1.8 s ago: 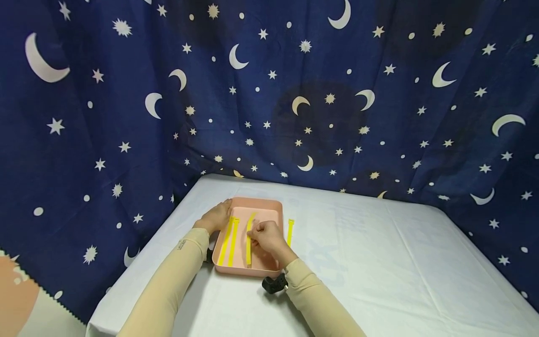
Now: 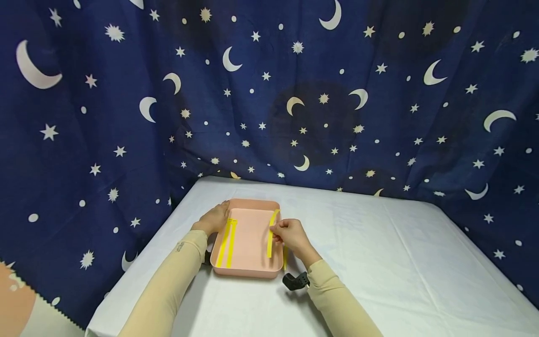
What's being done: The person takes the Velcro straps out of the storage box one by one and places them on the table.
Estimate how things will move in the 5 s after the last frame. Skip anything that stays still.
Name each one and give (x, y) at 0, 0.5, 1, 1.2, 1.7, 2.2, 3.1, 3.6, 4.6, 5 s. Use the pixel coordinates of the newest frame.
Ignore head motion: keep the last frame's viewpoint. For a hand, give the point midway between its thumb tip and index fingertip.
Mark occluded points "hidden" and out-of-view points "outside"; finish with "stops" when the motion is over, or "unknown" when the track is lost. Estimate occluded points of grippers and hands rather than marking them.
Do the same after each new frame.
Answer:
yellow Velcro strap: (270, 233) (272, 233) (279, 235) (282, 235) (289, 239) (292, 242) stops
right hand: (281, 232) (283, 232) (289, 234) (293, 234) (300, 236) (302, 240) (302, 243) stops

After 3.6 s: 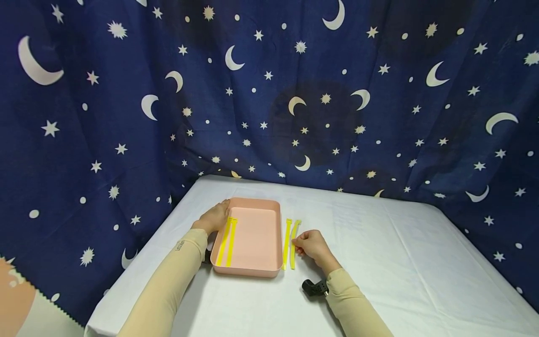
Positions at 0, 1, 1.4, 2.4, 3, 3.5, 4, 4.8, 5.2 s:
right hand: (303, 245) (302, 246) (302, 246) (302, 247) (303, 249) (302, 248) (298, 237) (275, 227) (268, 230)

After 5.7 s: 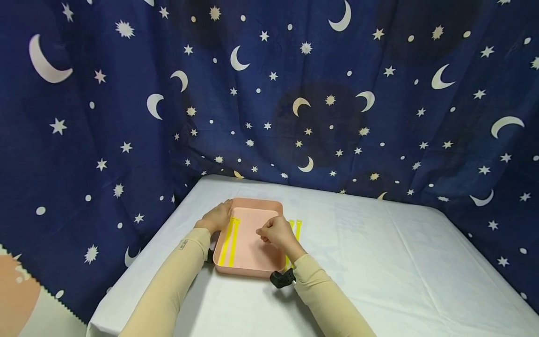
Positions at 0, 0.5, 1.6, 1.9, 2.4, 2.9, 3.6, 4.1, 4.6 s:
right hand: (267, 236) (263, 239) (256, 245) (252, 247) (245, 249) (243, 250) (249, 248) stops

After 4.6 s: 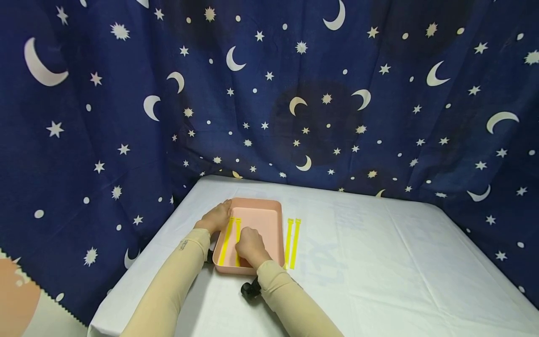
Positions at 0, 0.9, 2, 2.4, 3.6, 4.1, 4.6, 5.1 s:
yellow Velcro strap: (237, 242) (239, 241) (247, 242) (249, 241) (254, 237) (255, 234) (257, 232) (266, 228)
right hand: (248, 246) (250, 248) (261, 245) (263, 245) (266, 240) (266, 238) (268, 235) (276, 229)

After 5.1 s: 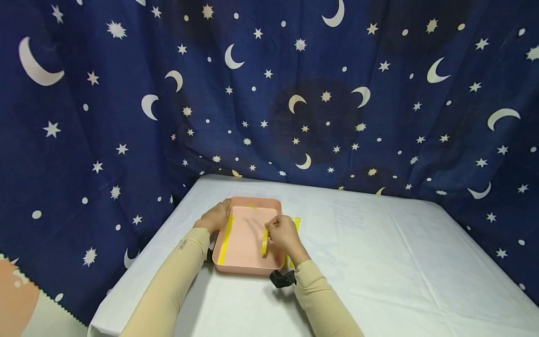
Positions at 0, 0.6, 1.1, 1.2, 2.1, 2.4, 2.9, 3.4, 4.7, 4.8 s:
yellow Velcro strap: (265, 227) (275, 223) (281, 222) (283, 222) (294, 220) (299, 220) (305, 222) (310, 225) (314, 232) (313, 233)
right hand: (276, 228) (285, 225) (291, 225) (292, 225) (303, 221) (308, 222) (313, 224) (320, 226) (326, 235) (326, 236)

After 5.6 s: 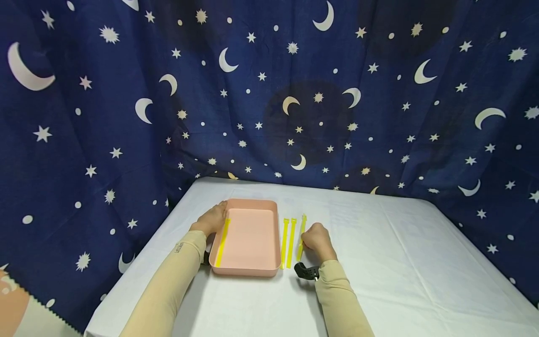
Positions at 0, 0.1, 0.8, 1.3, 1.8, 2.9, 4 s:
right hand: (314, 242) (314, 242) (311, 247) (310, 237) (303, 228) (289, 223) (273, 226)

